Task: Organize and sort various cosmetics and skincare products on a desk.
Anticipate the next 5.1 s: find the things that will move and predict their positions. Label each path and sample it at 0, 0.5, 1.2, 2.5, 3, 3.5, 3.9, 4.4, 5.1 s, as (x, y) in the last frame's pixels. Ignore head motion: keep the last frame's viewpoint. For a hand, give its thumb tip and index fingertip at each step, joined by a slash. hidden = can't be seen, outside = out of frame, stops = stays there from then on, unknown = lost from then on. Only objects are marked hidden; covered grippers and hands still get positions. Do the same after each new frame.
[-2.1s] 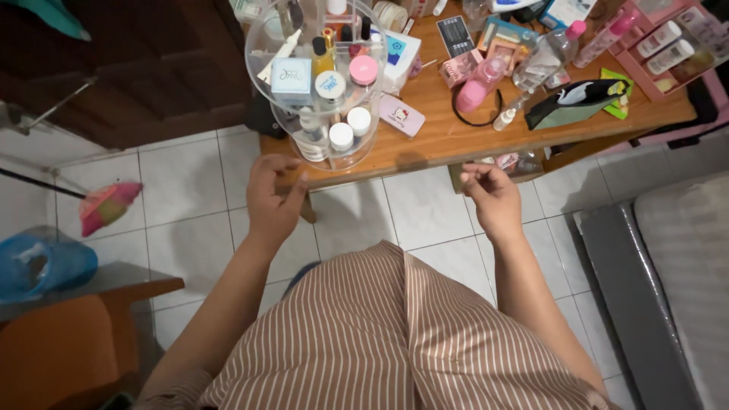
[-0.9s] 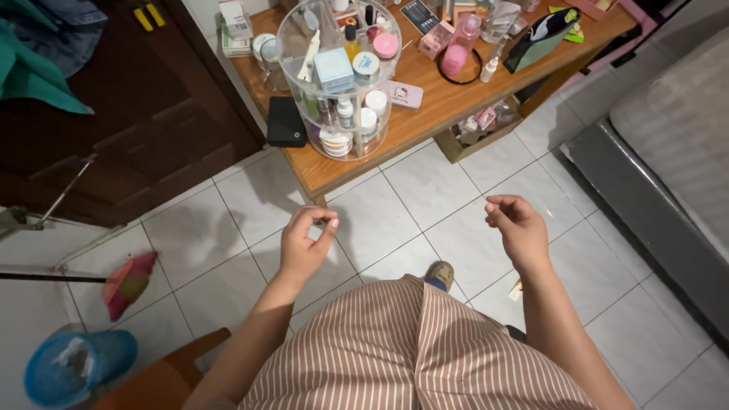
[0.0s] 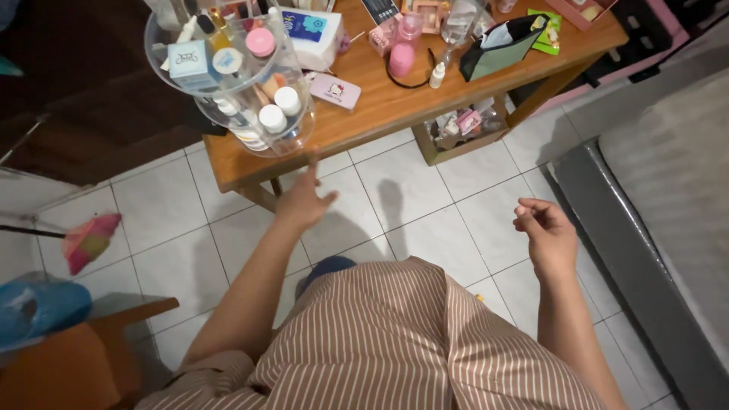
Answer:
clear rotating cosmetics organizer: (237, 77) (245, 75) (248, 82) (246, 80) (247, 84) (242, 85) (221, 84) stops
small light blue box: (190, 63) (190, 63) (190, 63) (190, 63) (190, 63) (190, 63) (190, 63) (158, 61) (184, 181)
small white jar with blue label: (228, 63) (228, 63) (228, 63) (228, 63) (228, 63) (228, 63) (228, 63) (228, 63) (197, 92)
left hand: (339, 198)/(318, 152) (290, 178)/(263, 128) (312, 198)/(298, 157) (272, 151)/(252, 133) (281, 166)/(260, 144) (299, 195)/(266, 165) (217, 168)/(205, 146) (187, 91)/(170, 61) (194, 203)/(174, 183)
right hand: (519, 209)/(521, 203) (494, 189)/(495, 181) (448, 184)/(449, 176) (403, 184)/(406, 176) (395, 188)/(400, 180) (416, 179)/(418, 171) (358, 173)/(356, 162) (269, 152)/(275, 131) (188, 109)/(202, 76)

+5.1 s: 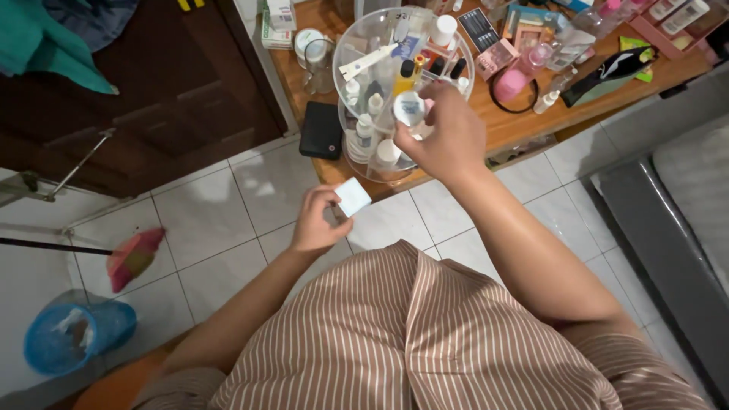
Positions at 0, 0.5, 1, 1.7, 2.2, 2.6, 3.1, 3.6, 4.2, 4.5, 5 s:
small light blue box: (351, 197) (380, 193) (381, 176) hidden hidden hidden hidden hidden hidden hidden hidden
small white jar with blue label: (409, 109) (480, 205) (486, 206) (416, 177) (406, 177) hidden hidden hidden hidden hidden hidden
left hand: (350, 219)/(335, 199) (392, 200)/(377, 190) (393, 186)/(376, 171) (392, 207)/(381, 179) (404, 215)/(393, 182) (406, 220)/(397, 184) (398, 219)/(399, 186) (404, 221)/(406, 184) (409, 214)/(400, 178) (403, 227)/(400, 188) (381, 228)/(385, 196)
right hand: (399, 127)/(424, 94) (482, 214)/(495, 197) (486, 217)/(493, 200) (412, 186)/(433, 174) (407, 181)/(417, 176) (407, 181)/(413, 179) (400, 192)/(412, 182) (443, 219)/(447, 213) (464, 222)/(467, 215) (431, 197)/(439, 175) (428, 180)/(441, 164)

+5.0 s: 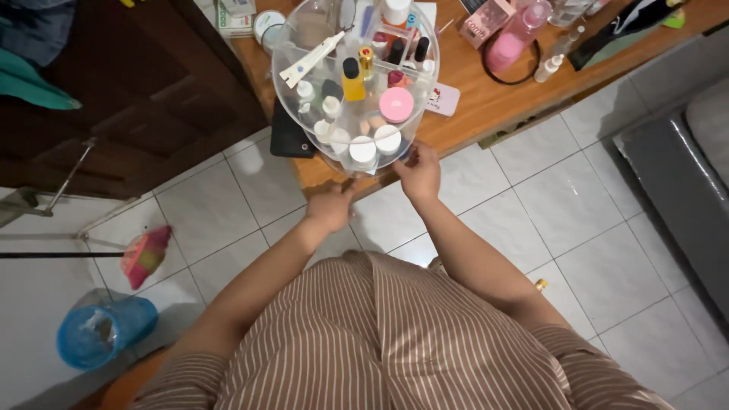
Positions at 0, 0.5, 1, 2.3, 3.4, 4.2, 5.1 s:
round jar with pink lid: (396, 105) (396, 105) (396, 105) (396, 105) (393, 109) (437, 101) (393, 98)
left hand: (352, 213)/(355, 180) (347, 218)/(354, 179) (345, 221)/(358, 179) (409, 194)/(399, 175) (342, 112)/(315, 65) (431, 135)/(427, 71) (375, 107)/(356, 59)
right hand: (395, 160)/(409, 141) (396, 161)/(411, 145) (398, 176)/(417, 154) (599, 180)/(591, 172) (384, 120)/(412, 94) (446, 127)/(450, 75) (396, 118)/(399, 83)

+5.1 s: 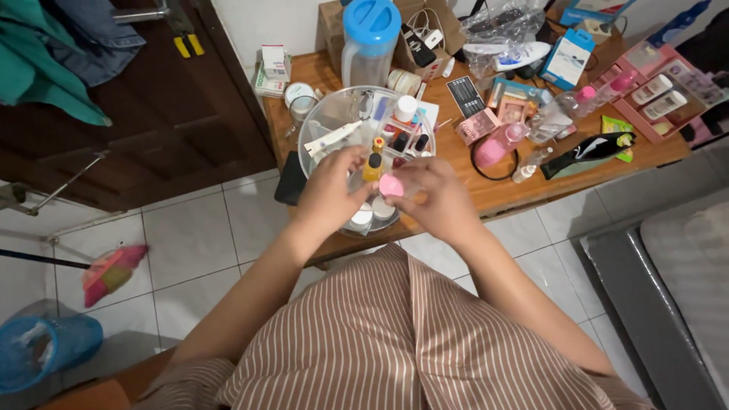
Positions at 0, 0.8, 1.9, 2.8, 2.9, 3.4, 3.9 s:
left hand: (375, 189)/(364, 150) (375, 187)/(391, 137) (339, 159)/(333, 144) (502, 244)/(517, 237) (532, 250)/(544, 245) (571, 228)/(576, 217) (558, 130)/(558, 119)
right hand: (392, 202)/(397, 176) (418, 180)/(417, 164) (426, 190)/(431, 174) (539, 250)/(544, 229) (570, 261)/(573, 241) (630, 215)/(624, 202) (663, 140)/(658, 128)

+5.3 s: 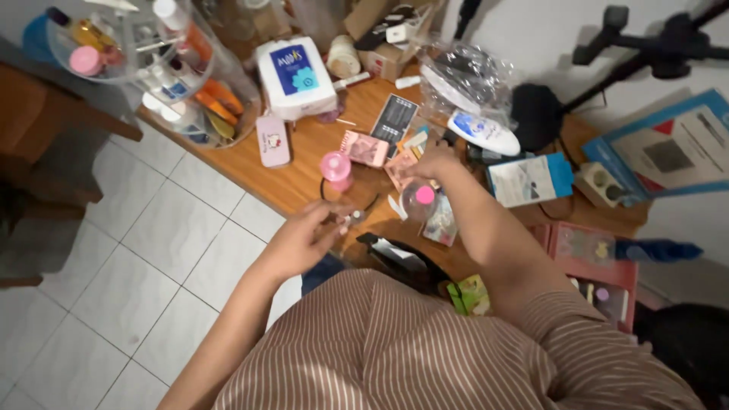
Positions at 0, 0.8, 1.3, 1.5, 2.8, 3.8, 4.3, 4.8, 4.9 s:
red lip tint tube with white cap: (351, 81) (351, 81) (351, 81) (362, 89) (482, 179) (431, 209) (398, 210) (378, 203) (371, 201)
orange and blue box: (415, 146) (416, 128) (391, 136) stops
square peach blush compact: (401, 170) (421, 138) (372, 162) stops
small pink carton: (364, 148) (370, 144) (361, 120) stops
left hand: (343, 231)/(351, 211) (345, 130)/(350, 147) (318, 124)/(325, 127) (306, 123)/(314, 124) (480, 192)/(500, 176) (409, 204)/(403, 198) (387, 223)/(374, 210) (352, 191)/(346, 197) (343, 190)/(337, 194)
right hand: (398, 176)/(431, 139) (425, 149)/(433, 125) (379, 113)/(382, 97) (348, 99)/(339, 82) (484, 219)/(508, 206) (455, 233)/(457, 213) (421, 242)/(425, 227) (480, 255)/(476, 266) (512, 236)/(508, 234)

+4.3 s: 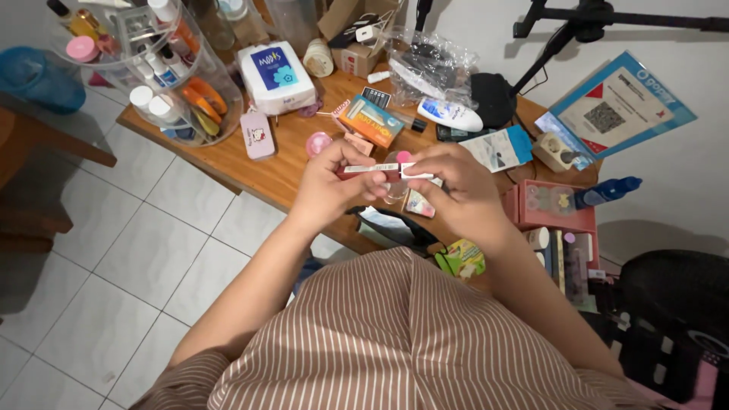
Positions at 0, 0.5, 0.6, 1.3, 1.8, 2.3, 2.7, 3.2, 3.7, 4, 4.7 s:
red lip tint tube with white cap: (387, 171) (369, 162) (363, 163) (391, 177) (434, 190) (499, 237) (522, 266) (529, 286) (534, 281) (526, 322) (506, 298)
slim pink spray bottle: hidden (470, 203) (470, 203) (470, 203) (470, 203) (470, 203) (470, 203) (472, 211) (475, 219) (476, 224) (461, 196)
left hand: (379, 178)/(367, 169) (346, 149)/(340, 157) (337, 150)/(332, 156) (376, 181)/(363, 175) (426, 200)/(415, 182) (494, 238)/(509, 225) (507, 270)/(521, 260) (513, 281)/(532, 286) (520, 281)/(555, 265) (485, 239)/(541, 228) (490, 207)/(518, 193)
right hand: (412, 186)/(414, 171) (465, 183)/(463, 189) (490, 168)/(487, 162) (430, 192)/(430, 175) (467, 207)/(479, 195) (523, 257)/(520, 251) (528, 287)/(551, 285) (554, 314)/(534, 300) (543, 306)/(554, 301) (551, 345)/(545, 337) (511, 315)/(504, 308)

